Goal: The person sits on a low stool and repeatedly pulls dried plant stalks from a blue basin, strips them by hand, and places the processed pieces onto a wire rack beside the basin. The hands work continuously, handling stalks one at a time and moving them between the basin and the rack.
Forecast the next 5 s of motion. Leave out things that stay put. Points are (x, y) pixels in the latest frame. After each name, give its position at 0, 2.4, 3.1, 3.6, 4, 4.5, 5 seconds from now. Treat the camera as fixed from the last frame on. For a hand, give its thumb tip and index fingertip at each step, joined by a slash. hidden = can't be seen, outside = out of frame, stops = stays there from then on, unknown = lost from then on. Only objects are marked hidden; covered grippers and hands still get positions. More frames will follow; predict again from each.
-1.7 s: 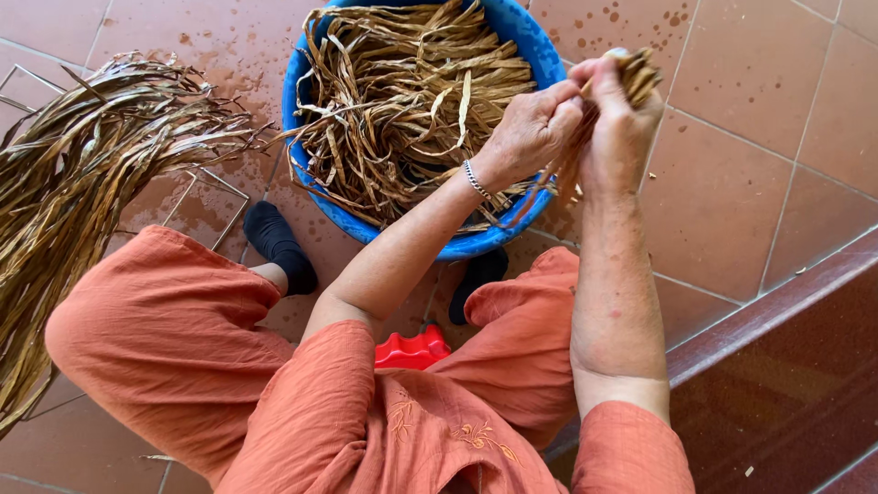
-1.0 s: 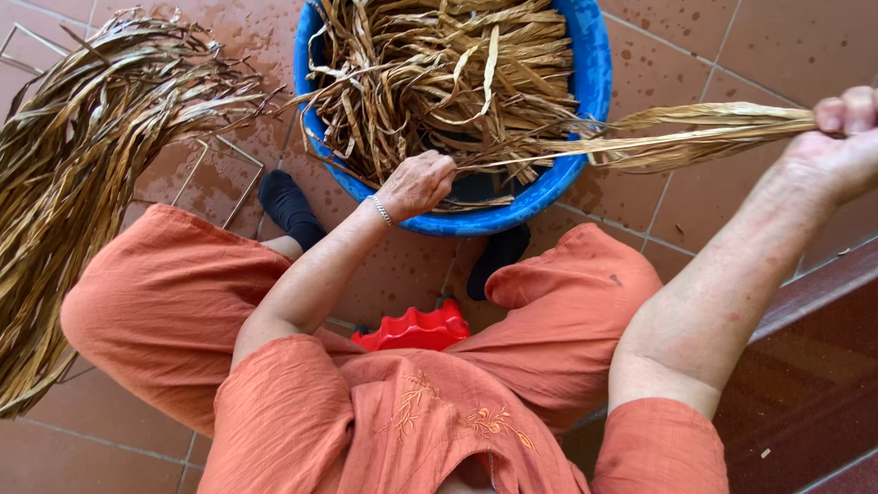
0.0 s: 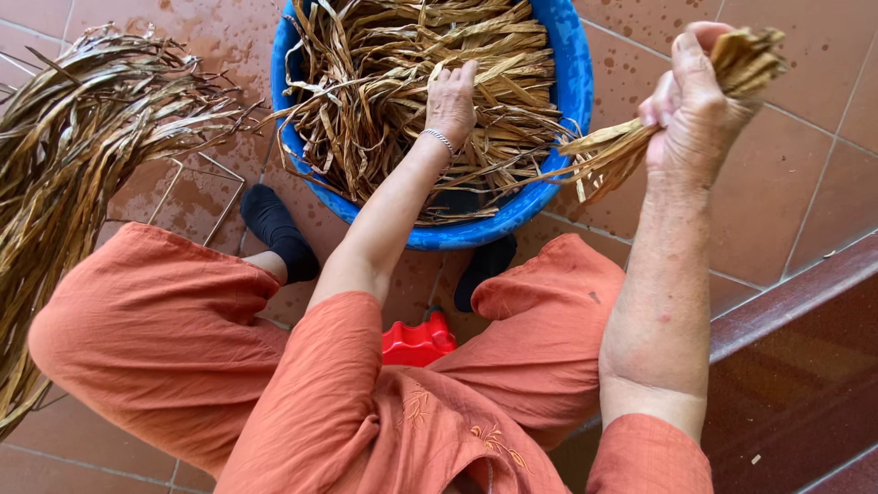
thick bundle of dried stalks: (631, 140) (674, 171) (595, 154) (535, 153) (557, 131) (576, 131) (586, 122)
left hand: (464, 91)/(477, 61) (421, 191)/(419, 190) (454, 70)/(441, 67) (484, 139)/(496, 127) (465, 165)/(476, 176) (497, 170)/(507, 141) (574, 106)/(576, 106)

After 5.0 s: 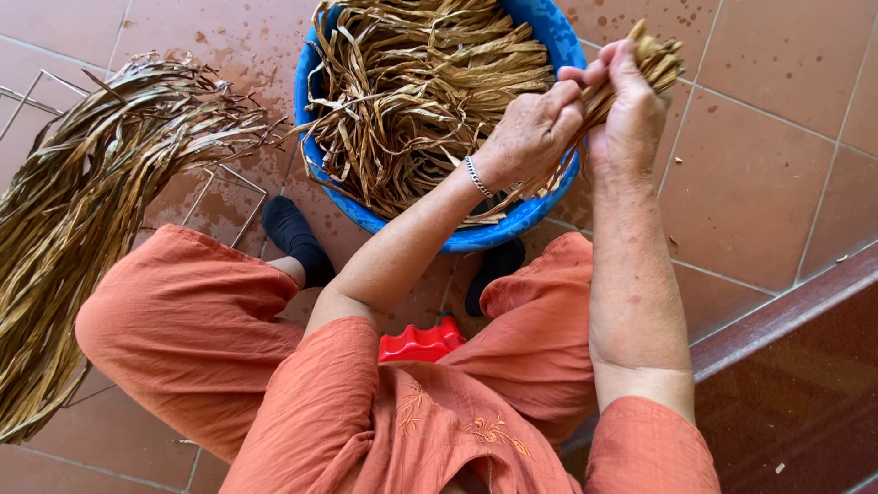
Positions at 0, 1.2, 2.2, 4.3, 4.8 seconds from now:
thick bundle of dried stalks: (583, 121) (667, 170) (586, 174) (655, 158) (674, 161)
left hand: (571, 107)/(573, 107) (410, 202)/(414, 198) (530, 141)/(535, 90) (439, 204)/(437, 205) (458, 142)/(468, 122)
right hand: (638, 41)/(617, 54) (838, 127)/(815, 128) (608, 79)/(588, 89) unknown

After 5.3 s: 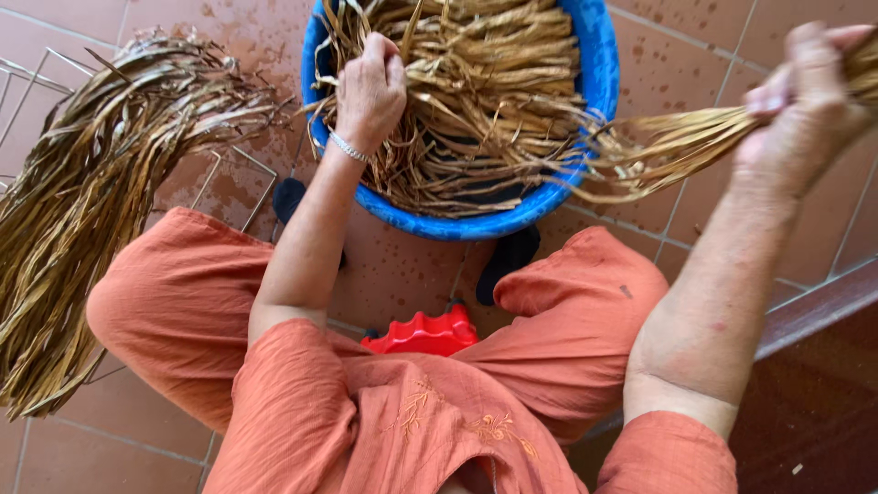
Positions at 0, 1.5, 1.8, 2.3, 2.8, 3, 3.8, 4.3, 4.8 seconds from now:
thick bundle of dried stalks: (693, 140) (628, 108) (653, 121) (674, 148) (700, 173) (709, 165) (622, 149) (623, 134) (624, 117)
left hand: (399, 57)/(399, 61) (605, 135)/(602, 140) (558, 177)/(552, 179) (488, 196)/(481, 196) (429, 185)/(428, 181) (442, 173)/(447, 161) (477, 84)/(479, 88) (575, 104)/(589, 95) (661, 126)/(653, 119)
right hand: (807, 45)/(811, 55) (776, 4)/(748, 17) (869, 19)/(838, 26) unknown

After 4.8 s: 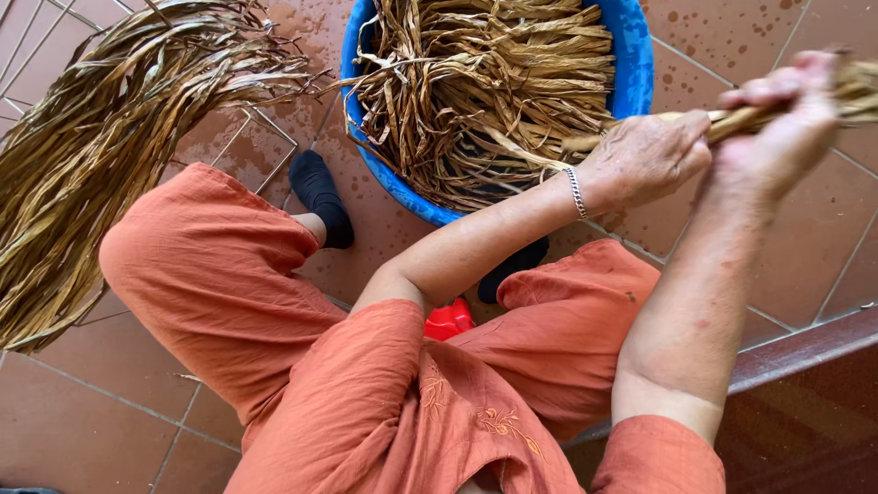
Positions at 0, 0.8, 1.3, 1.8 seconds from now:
thick bundle of dried stalks: (658, 134) (725, 165) (713, 129) (666, 92)
left hand: (696, 146)/(688, 139) (470, 177)/(468, 179) (561, 215)/(588, 88) (522, 150)/(515, 138)

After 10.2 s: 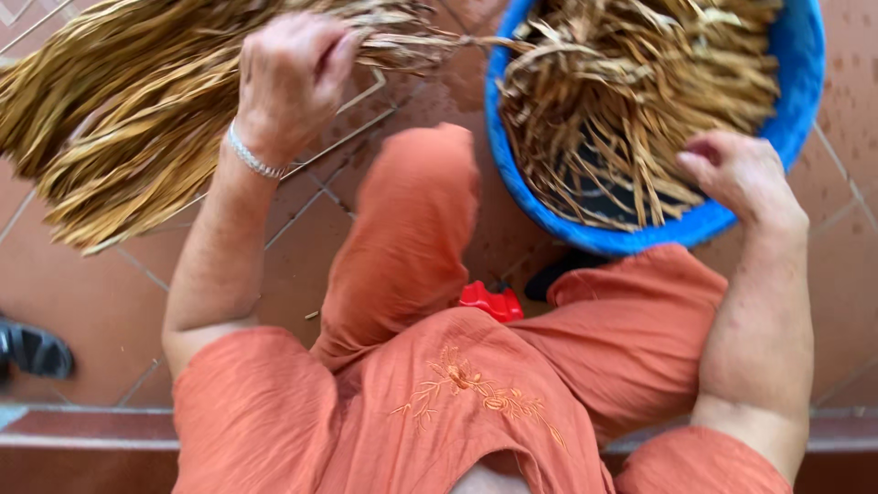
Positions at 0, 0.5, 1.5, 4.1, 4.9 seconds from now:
thin bunch of dried stalks: hidden hidden (730, 161) (716, 190) (788, 192)
left hand: (349, 54)/(347, 56) (591, 203)/(593, 201) (700, 190)/(716, 177) (647, 200)/(641, 202) (752, 185)/(735, 195)
right hand: (684, 159)/(694, 149) (707, 182)/(718, 173) (774, 129)/(771, 121) unknown

